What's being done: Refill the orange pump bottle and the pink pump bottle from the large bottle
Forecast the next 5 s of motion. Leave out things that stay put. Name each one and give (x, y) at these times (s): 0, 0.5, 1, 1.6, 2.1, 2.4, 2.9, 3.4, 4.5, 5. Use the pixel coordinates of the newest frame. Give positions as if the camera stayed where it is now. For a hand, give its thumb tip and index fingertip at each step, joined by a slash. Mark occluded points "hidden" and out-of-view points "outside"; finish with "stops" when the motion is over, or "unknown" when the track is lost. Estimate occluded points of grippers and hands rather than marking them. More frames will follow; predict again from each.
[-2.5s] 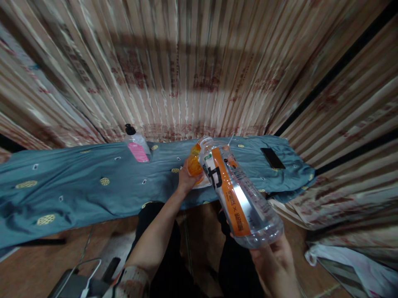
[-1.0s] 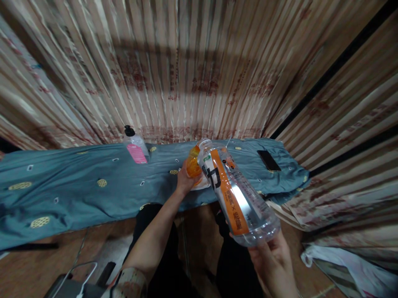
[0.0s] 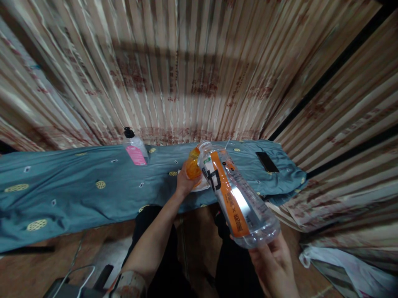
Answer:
right hand: (255, 230)/(255, 211) (254, 231)/(254, 210) (253, 231)/(256, 212) (253, 230)/(254, 210) (252, 231)/(254, 210) (250, 232)/(252, 209) (250, 233)/(252, 209) (248, 232)/(252, 207) stops

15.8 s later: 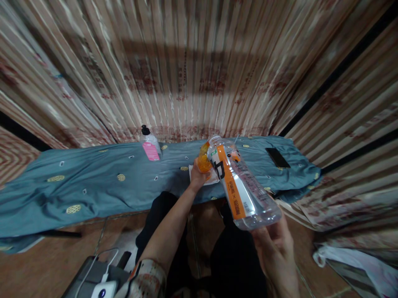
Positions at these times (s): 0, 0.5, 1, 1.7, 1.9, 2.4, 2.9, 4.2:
right hand: (255, 218)/(261, 197) (253, 219)/(263, 196) (254, 218)/(262, 197) (253, 217)/(254, 203) (253, 218)/(253, 203) (253, 219)/(256, 198) (253, 219)/(257, 199) (250, 214)/(255, 195)

